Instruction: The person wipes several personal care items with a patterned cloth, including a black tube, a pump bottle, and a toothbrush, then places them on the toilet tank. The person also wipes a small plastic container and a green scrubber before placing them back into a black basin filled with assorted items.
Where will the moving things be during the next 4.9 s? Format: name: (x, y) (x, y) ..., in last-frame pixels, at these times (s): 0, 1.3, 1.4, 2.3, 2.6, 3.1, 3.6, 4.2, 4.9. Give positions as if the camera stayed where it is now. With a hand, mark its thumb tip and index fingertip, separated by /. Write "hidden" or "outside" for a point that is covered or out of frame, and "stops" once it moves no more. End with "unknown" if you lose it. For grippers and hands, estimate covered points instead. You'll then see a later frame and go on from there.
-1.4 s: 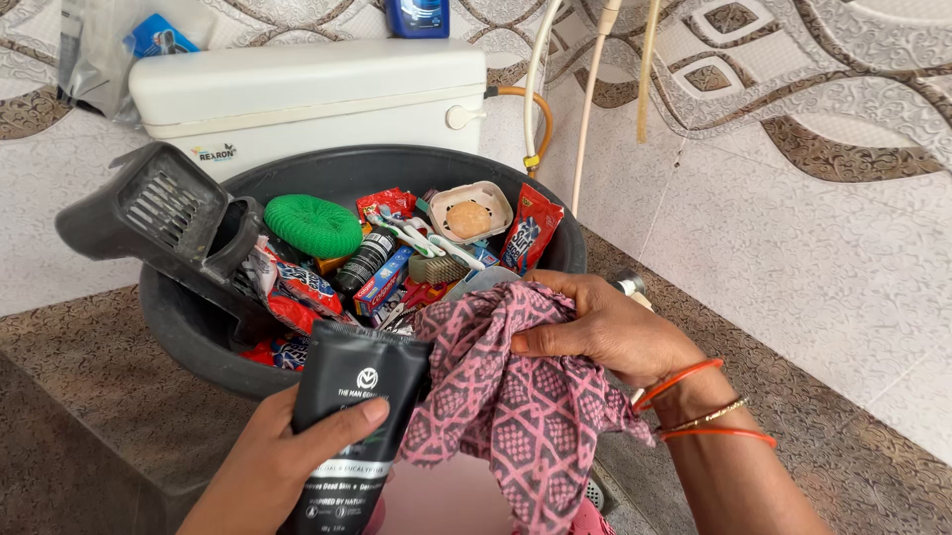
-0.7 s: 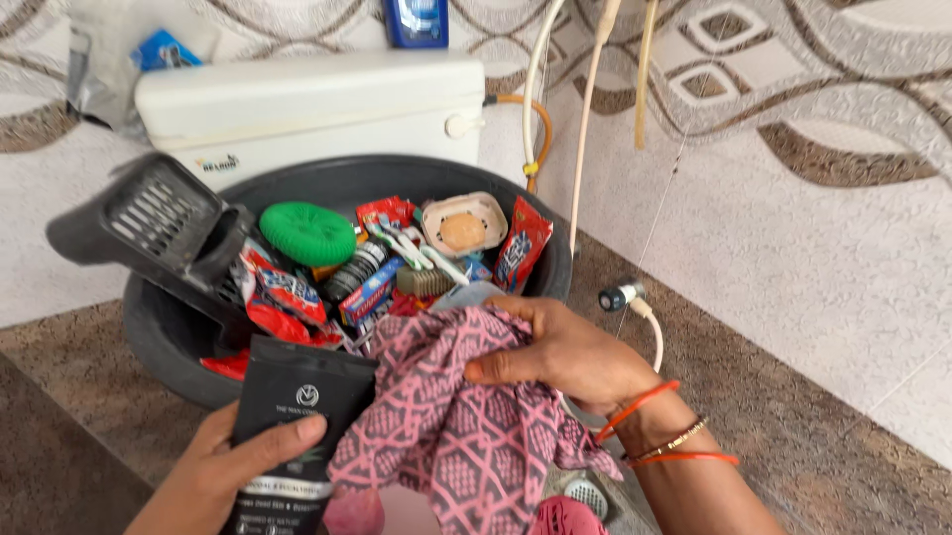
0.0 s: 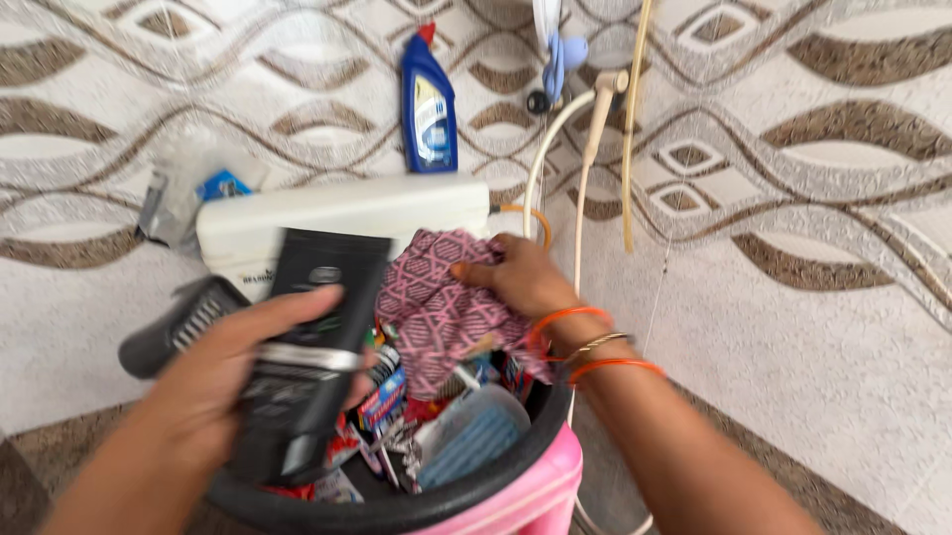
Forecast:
black face scrub tube: (309, 351) (366, 280) (363, 277) (396, 291) (410, 324) (388, 300) (395, 310) (380, 301) (373, 287)
pink patterned cloth: (443, 309) (434, 296) (430, 291) (449, 239) (400, 246) (406, 242) (411, 250) (386, 294) (405, 265)
left hand: (327, 301)/(349, 329) (378, 240)/(390, 268) (375, 236)/(389, 264) (354, 237)/(407, 261) (375, 242)/(419, 259) (355, 236)/(406, 263) (365, 240)/(415, 271) (336, 242)/(397, 270) (333, 230)/(392, 252)
right hand: (454, 273)/(485, 249) (434, 238)/(421, 234) (422, 258)/(419, 226) (438, 252)/(455, 214) (379, 275)/(411, 242) (392, 258)/(413, 232) (405, 276)/(413, 241) (400, 334)/(392, 292) (411, 302)/(416, 256)

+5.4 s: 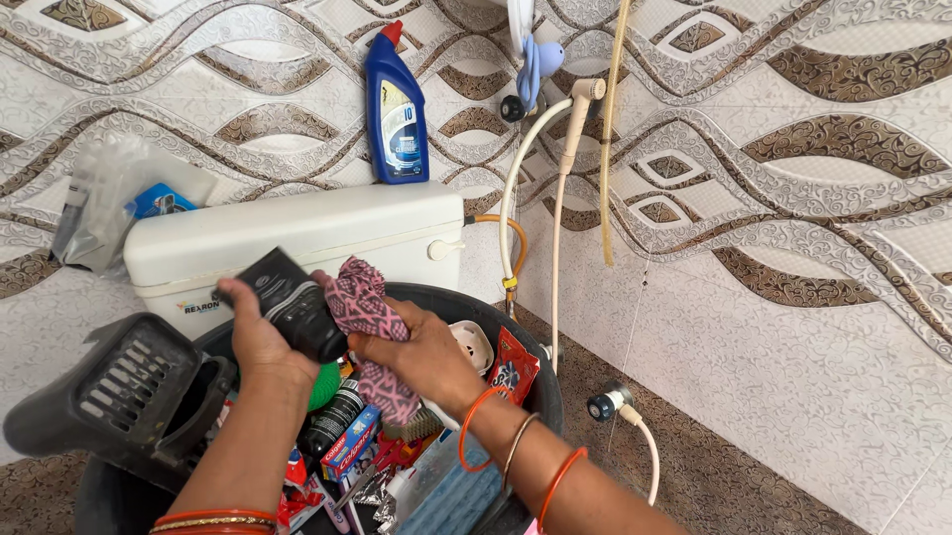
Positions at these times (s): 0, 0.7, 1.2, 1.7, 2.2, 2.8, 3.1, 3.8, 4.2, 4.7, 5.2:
black face scrub tube: (293, 305) (288, 293) (293, 279) (282, 294) (304, 283) (308, 283) (306, 278) (307, 279) (316, 286) (310, 287) (313, 277)
pink patterned cloth: (369, 320) (349, 314) (331, 335) (354, 321) (354, 313) (375, 318) (361, 314) (359, 309) (366, 311) (366, 324) (385, 335)
left hand: (220, 279)/(278, 267) (244, 284)/(292, 263) (270, 270)/(296, 268) (221, 280)/(275, 264) (255, 268)/(315, 264) (295, 262)/(319, 261) (292, 262)/(328, 261) (280, 272)/(315, 264) (296, 275)/(322, 277) (273, 283)/(305, 268) (296, 279)/(305, 271)
right hand: (351, 346)/(355, 321) (347, 360)/(360, 293) (359, 378)/(333, 324) (347, 352)/(362, 300) (347, 353)/(360, 296) (361, 340)/(354, 304) (353, 349)/(349, 302) (355, 346)/(355, 296) (359, 344)/(352, 304) (348, 337)/(347, 308) (375, 315)/(363, 318)

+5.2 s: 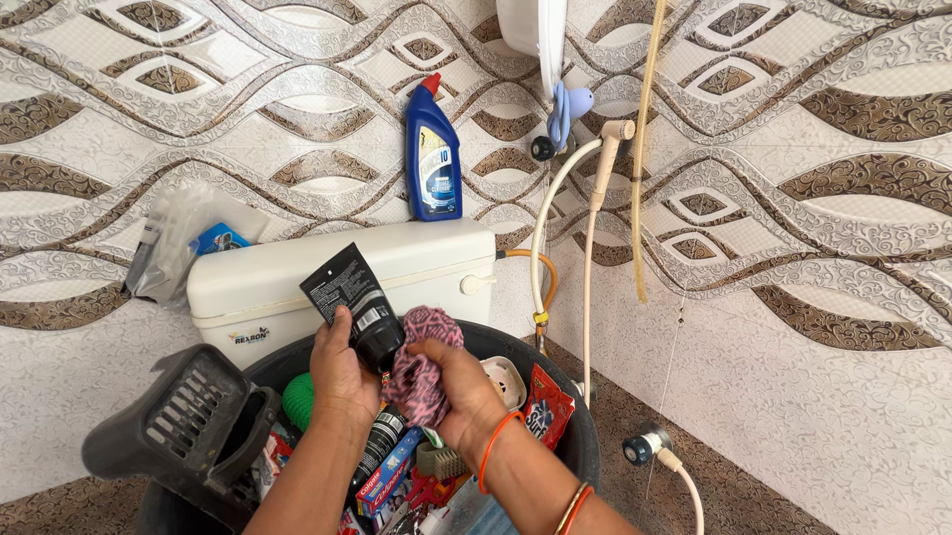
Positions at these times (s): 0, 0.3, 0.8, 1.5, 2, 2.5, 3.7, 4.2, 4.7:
black face scrub tube: (355, 306) (356, 302) (408, 276) (375, 324) (342, 323) (381, 380) (378, 376) (373, 371) (365, 368)
pink patterned cloth: (421, 363) (405, 339) (398, 309) (412, 315) (399, 345) (402, 333) (378, 297) (388, 302) (376, 317)
left hand: (340, 307)/(348, 300) (365, 309)/(350, 297) (354, 302)/(389, 303) (356, 303)/(369, 306) (312, 306)/(325, 307) (377, 334)/(406, 344) (349, 300)/(397, 309) (349, 297)/(384, 317) (331, 301)/(365, 312)
right hand: (413, 343)/(401, 346) (399, 368)/(426, 317) (401, 349)/(402, 300) (399, 334)/(423, 310) (381, 347)/(384, 347) (383, 317)/(396, 324) (364, 318)/(395, 294) (376, 324)/(397, 297) (379, 349)/(387, 308)

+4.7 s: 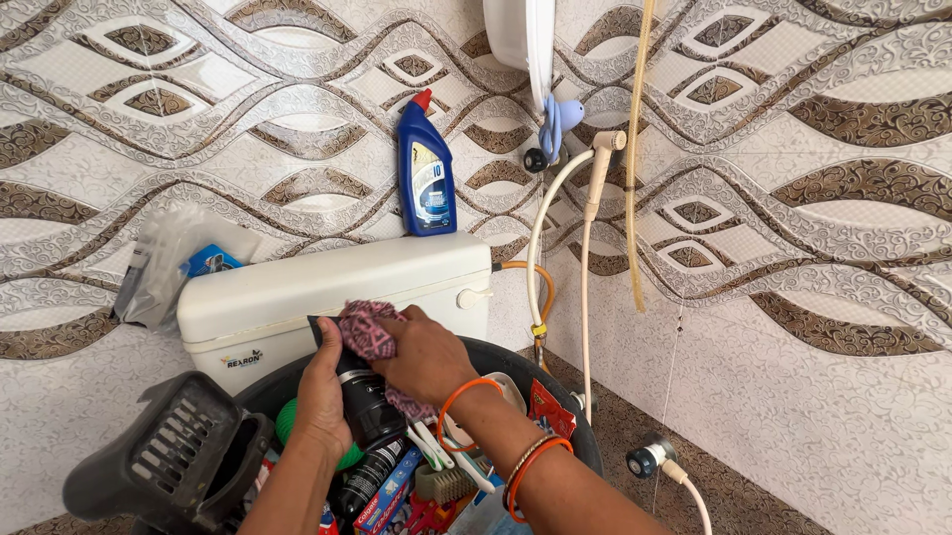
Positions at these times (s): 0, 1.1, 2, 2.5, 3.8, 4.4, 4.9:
black face scrub tube: (360, 386) (298, 355) (296, 350) (306, 335) (351, 358) (361, 361) (349, 363)
pink patterned cloth: (370, 334) (377, 407) (409, 374) (425, 367) (423, 378) outside outside
left hand: (324, 319)/(359, 329) (223, 352)/(283, 326) (287, 332)/(322, 328) (282, 329)/(314, 319) (333, 317)/(356, 338) (346, 318)/(363, 342) (326, 324)/(341, 337)
right hand: (374, 367)/(382, 325) (393, 436)/(334, 417) (373, 417)/(345, 365) (375, 370)/(380, 345) (413, 358)/(411, 351) outside/(396, 513) (376, 461)/(387, 417)

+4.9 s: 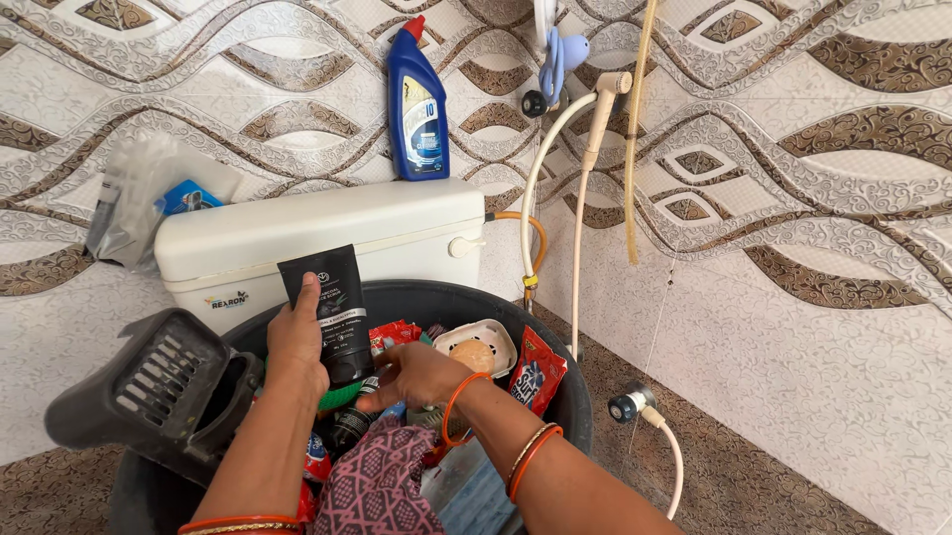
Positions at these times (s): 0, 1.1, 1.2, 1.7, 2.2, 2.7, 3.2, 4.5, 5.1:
black face scrub tube: (333, 315) (346, 314) (347, 314) (350, 310) (363, 300) (379, 293) (402, 269) (376, 225) (352, 195)
left hand: (308, 273)/(324, 289) (312, 268)/(334, 280) (314, 268)/(337, 280) (311, 264)/(342, 271) (325, 269)/(349, 266) (339, 274)/(366, 269) (407, 314)/(390, 281) (387, 265)/(368, 238) (370, 221)/(349, 212)
right hand: (361, 412)/(373, 370) (349, 375)/(357, 349) (351, 374)/(358, 348) (359, 370)/(365, 336) (375, 361)/(380, 323) (383, 351)/(390, 317) (403, 331)/(414, 299) (389, 286)/(401, 251) (385, 257)/(380, 231)

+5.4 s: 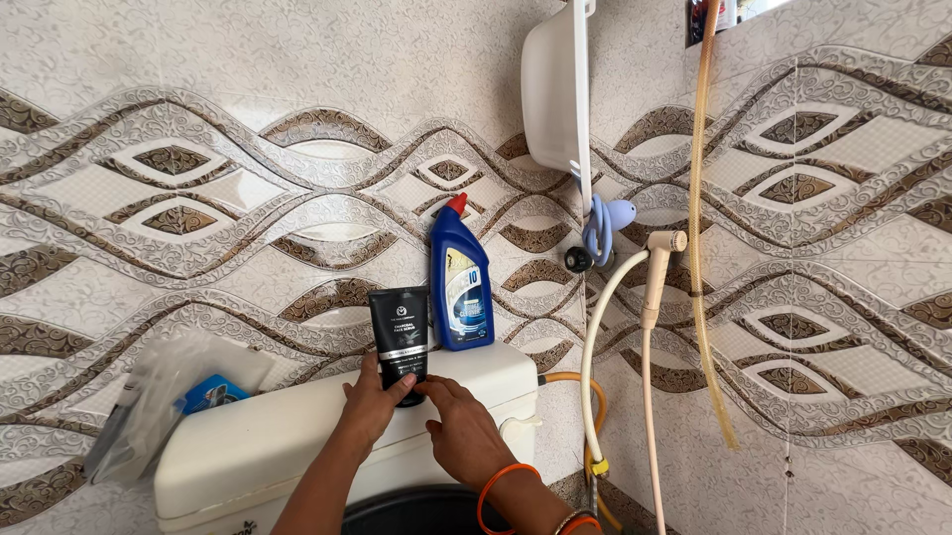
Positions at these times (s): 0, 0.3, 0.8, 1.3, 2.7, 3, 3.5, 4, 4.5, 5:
black face scrub tube: (400, 342) (403, 330) (406, 326) (399, 326) (399, 325) (400, 323) (401, 321) stops
left hand: (413, 377)/(386, 356) (404, 363)/(384, 340) (407, 356)/(383, 341) (404, 361)/(378, 342) (389, 367)/(381, 341) (384, 371)/(381, 342) (385, 371)/(381, 344) (379, 386)/(391, 337) stops
right hand: (433, 428)/(420, 388) (424, 423)/(416, 369) (427, 411)/(416, 354) (439, 406)/(421, 363) (437, 402)/(405, 371) (438, 400)/(412, 367) (440, 396)/(413, 361) (437, 384)/(412, 356) (435, 376)/(417, 349) (427, 376)/(413, 348)

